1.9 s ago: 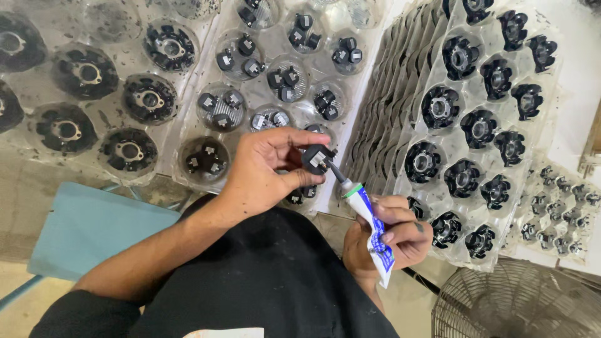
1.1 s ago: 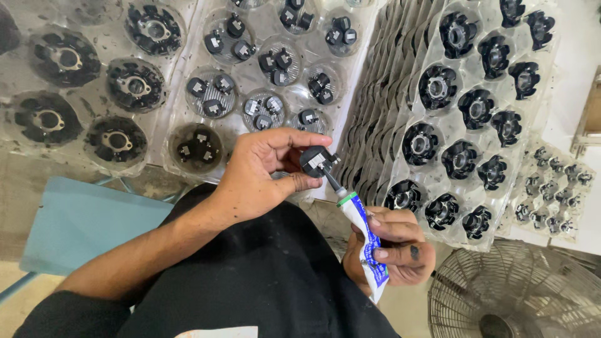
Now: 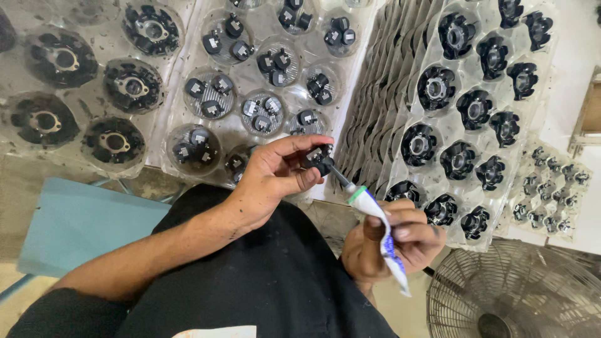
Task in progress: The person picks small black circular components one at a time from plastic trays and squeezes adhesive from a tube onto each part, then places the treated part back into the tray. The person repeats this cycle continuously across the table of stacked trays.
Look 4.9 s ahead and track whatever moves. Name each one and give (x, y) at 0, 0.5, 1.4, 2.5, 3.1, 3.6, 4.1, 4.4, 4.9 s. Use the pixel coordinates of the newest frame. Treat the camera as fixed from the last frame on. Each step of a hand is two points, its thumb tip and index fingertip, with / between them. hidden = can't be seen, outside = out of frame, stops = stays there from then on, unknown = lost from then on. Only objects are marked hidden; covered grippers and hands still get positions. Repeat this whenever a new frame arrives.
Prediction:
blue and white adhesive tube: (381, 228) (386, 195) (361, 213) (389, 197) (379, 190) (381, 192) (452, 221) (474, 242) (495, 264)
small black round coil: (317, 161) (317, 164) (319, 171) hidden outside outside stops
small black round coil: outside outside outside outside outside outside outside outside (278, 9)
left hand: (320, 175)/(328, 143) (310, 166)/(327, 150) (307, 163)/(327, 153) unknown
right hand: (375, 213)/(402, 230) (388, 197)/(402, 196) (347, 207)/(370, 225) (383, 187)/(399, 207) (372, 176)/(389, 199) (373, 178)/(389, 201) (440, 207)/(461, 230) (460, 226)/(484, 251) (483, 250)/(503, 270)

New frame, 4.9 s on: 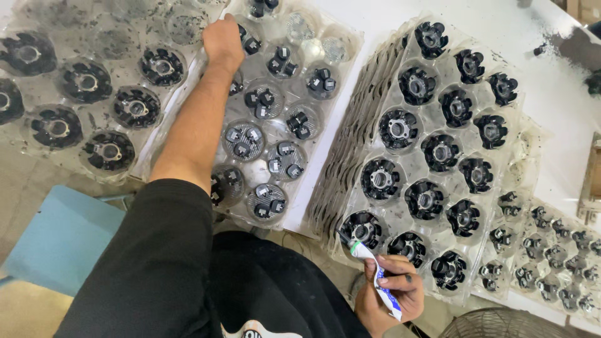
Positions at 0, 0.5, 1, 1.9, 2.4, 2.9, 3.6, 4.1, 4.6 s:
blue and white adhesive tube: (377, 274) (412, 283) (403, 333) outside outside outside outside (414, 331) (364, 274)
small black round coil: (237, 62) (262, 83) (327, 236) (342, 270) (342, 270) (352, 284) (353, 280) (335, 242) (231, 55)
left hand: (235, 36)/(229, 14) (270, 88)/(266, 76) (333, 263)/(333, 232) (346, 303)/(351, 267) (348, 302)/(352, 267) (352, 307)/(362, 281) (352, 299)/(364, 277) (335, 258)/(339, 234) (240, 65)/(225, 50)
right hand: (368, 259)/(384, 281) (407, 277)/(418, 287) (391, 321)/outside outside outside outside outside (403, 312)/(419, 337) (356, 258)/(371, 285)

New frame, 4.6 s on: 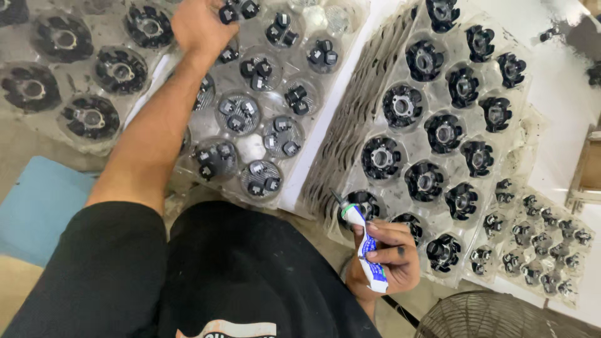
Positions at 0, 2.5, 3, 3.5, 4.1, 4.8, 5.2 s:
blue and white adhesive tube: (366, 242) hidden (536, 10) (547, 156) (556, 270) (336, 112) (225, 59)
small black round coil: (228, 13) hidden hidden outside stops
clear plastic tray partly filled with stators: (83, 19) outside outside (467, 102) (361, 24) stops
left hand: (239, 23)/(222, 4) outside outside (325, 68)/(327, 40) (298, 95)/(302, 83) (190, 70)/(192, 56) (88, 20)/outside

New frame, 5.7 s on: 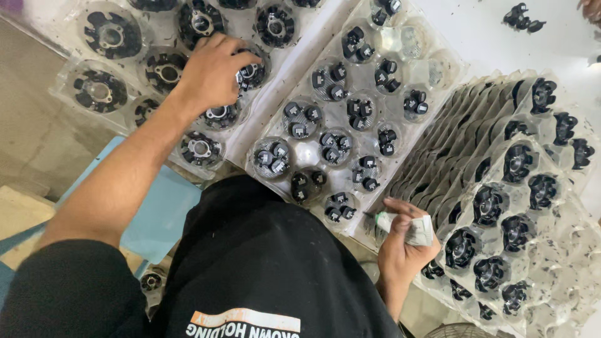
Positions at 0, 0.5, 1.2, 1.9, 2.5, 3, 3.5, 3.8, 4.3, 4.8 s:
blue and white adhesive tube: (406, 226) (403, 208) (395, 225) (377, 242) (377, 252) (377, 257) (394, 254) (415, 260) (385, 258) (388, 262)
black ring stator with metal hub: (235, 75) (246, 62) (357, 107) (386, 125) (385, 139) (376, 141) (362, 153) (365, 154) (363, 157) (363, 158)
left hand: (232, 84)/(257, 61) (243, 71)/(238, 50) (340, 73)/(369, 74) (378, 119)/(397, 120) (380, 126)/(398, 130) (363, 118)/(390, 121) (344, 118)/(377, 118) (347, 120)/(384, 125) (351, 125)/(381, 136) (352, 125)/(381, 138)
right hand: (404, 211)/(396, 205) (412, 199)/(396, 187) (385, 198)/(402, 219) (352, 220)/(381, 240) (358, 236)/(381, 258) (357, 235)/(382, 264) (385, 235)/(400, 264) (417, 248)/(426, 277) (366, 239)/(386, 266) (370, 251)/(390, 272)

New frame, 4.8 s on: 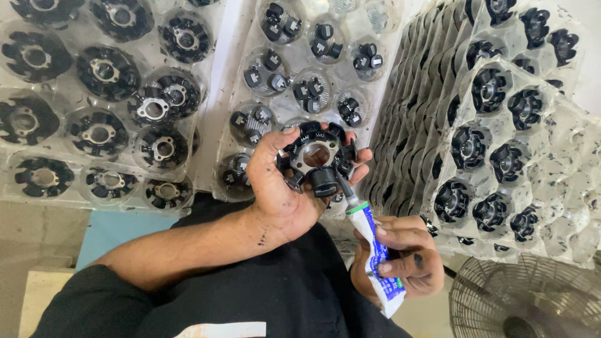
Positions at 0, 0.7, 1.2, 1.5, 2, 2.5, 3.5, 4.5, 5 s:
blue and white adhesive tube: (375, 252) (470, 284) (533, 315) (535, 324) (534, 317) (502, 245) (407, 215) (409, 280) (409, 276)
black ring stator with metal hub: (316, 156) (352, 170) (484, 160) (525, 125) (552, 150) (563, 128) stops
black ring stator with metal hub: (152, 109) (152, 109) (152, 109) (152, 109) (152, 109) (152, 109) (245, 135) (354, 208) (355, 198)
left hand: (290, 129)/(326, 130) (350, 147)/(377, 154) (531, 151)/(525, 162) (567, 129)/(551, 130) (575, 173)/(578, 163) (268, 131)/(269, 121) (258, 177)/(209, 112) (356, 221)/(374, 187) (358, 207)/(372, 178)
right hand: (354, 247)/(381, 260) (463, 278)/(485, 281) (529, 312)/(540, 329) (534, 319)/(541, 337) (539, 316)/(537, 331) (497, 239)/(516, 249) (393, 207)/(423, 222) (388, 263)/(415, 285) (395, 253)/(415, 284)

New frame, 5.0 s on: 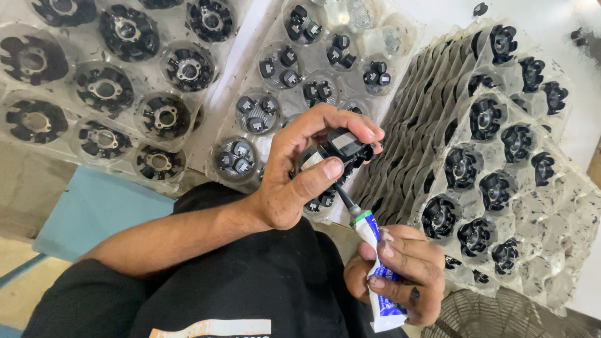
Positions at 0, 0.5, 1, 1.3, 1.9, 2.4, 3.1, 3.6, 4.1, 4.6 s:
blue and white adhesive tube: (378, 265) (381, 264) (400, 246) (392, 245) (385, 246) (376, 245) (407, 256) (492, 328) outside outside
black ring stator with metal hub: (335, 158) (338, 158) (329, 153) (330, 152) (334, 154) (335, 153) (370, 166) (466, 207) (525, 219) (564, 251)
left hand: (337, 164)/(356, 145) (330, 154)/(351, 137) (295, 128)/(333, 116) (299, 125)/(338, 121) (308, 126)/(341, 124) (311, 128)/(342, 126) (344, 137)/(371, 140) (448, 168)/(462, 180) (545, 201)/(525, 194) (539, 242)/(549, 239)
right hand: (368, 240)/(383, 273) (370, 240)/(386, 272) (396, 224)/(416, 256) (376, 250)/(408, 262) (366, 219)/(395, 253) (361, 220)/(386, 255) (385, 234)/(417, 266) (488, 319)/(498, 320) outside (507, 337)/outside

